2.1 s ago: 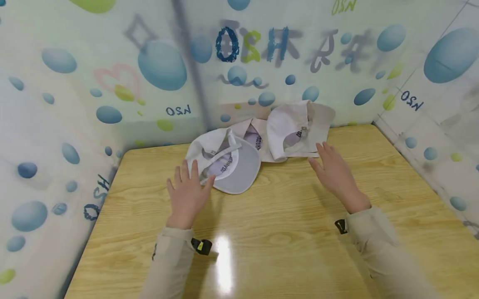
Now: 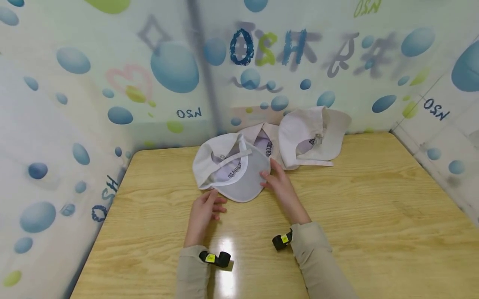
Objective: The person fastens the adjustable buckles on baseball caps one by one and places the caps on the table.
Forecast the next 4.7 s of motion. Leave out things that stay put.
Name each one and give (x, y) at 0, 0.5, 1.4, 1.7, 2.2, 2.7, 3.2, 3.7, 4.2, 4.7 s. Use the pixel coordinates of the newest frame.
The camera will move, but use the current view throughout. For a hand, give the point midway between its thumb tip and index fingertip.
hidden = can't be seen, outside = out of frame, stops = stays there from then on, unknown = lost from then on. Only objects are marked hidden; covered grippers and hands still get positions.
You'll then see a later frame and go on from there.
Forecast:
white baseball cap: (231, 166) (230, 167) (229, 158) (232, 156) (231, 152) (234, 164) (234, 183) (236, 184) (230, 179) (231, 176)
left hand: (214, 191) (216, 192) (211, 185) (212, 184) (209, 183) (205, 183) (202, 188) (198, 187) (195, 187) (195, 196)
right hand: (265, 166) (263, 168) (262, 171) (262, 171) (259, 173) (256, 178) (259, 181) (264, 189) (259, 185) (267, 181)

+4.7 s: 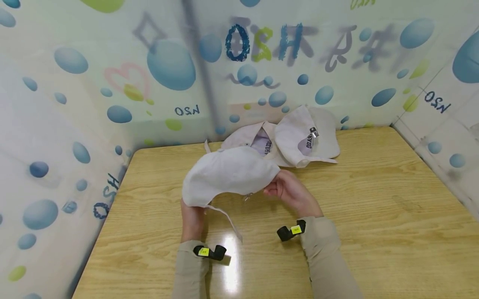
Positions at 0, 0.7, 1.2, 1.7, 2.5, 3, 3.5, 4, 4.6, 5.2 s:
white baseball cap: (228, 173) (223, 174) (221, 177) (220, 180) (222, 177) (224, 177) (225, 168) (221, 165) stops
left hand: (193, 193) (197, 196) (215, 193) (223, 198) (228, 202) (234, 199) (228, 197) (220, 192) stops
right hand: (264, 178) (252, 183) (241, 185) (236, 192) (241, 184) (241, 179) (247, 177) stops

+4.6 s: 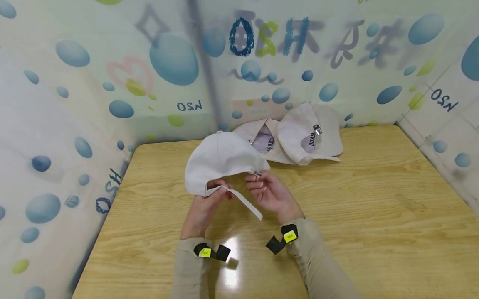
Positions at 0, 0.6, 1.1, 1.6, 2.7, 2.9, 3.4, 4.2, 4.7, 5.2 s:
left hand: (222, 189) (221, 190) (208, 182) (202, 178) (224, 189) (224, 190) (230, 189) (218, 188) stops
right hand: (251, 175) (253, 174) (249, 173) (245, 172) (242, 175) (243, 175) (242, 175) stops

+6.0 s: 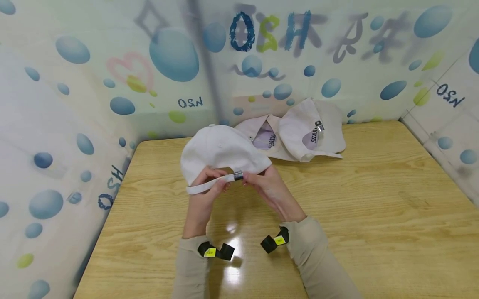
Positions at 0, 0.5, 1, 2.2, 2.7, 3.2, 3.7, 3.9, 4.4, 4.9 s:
left hand: (220, 180) (223, 176) (224, 176) (225, 176) (227, 176) (226, 178) (232, 175) (230, 173) (222, 174) (222, 176)

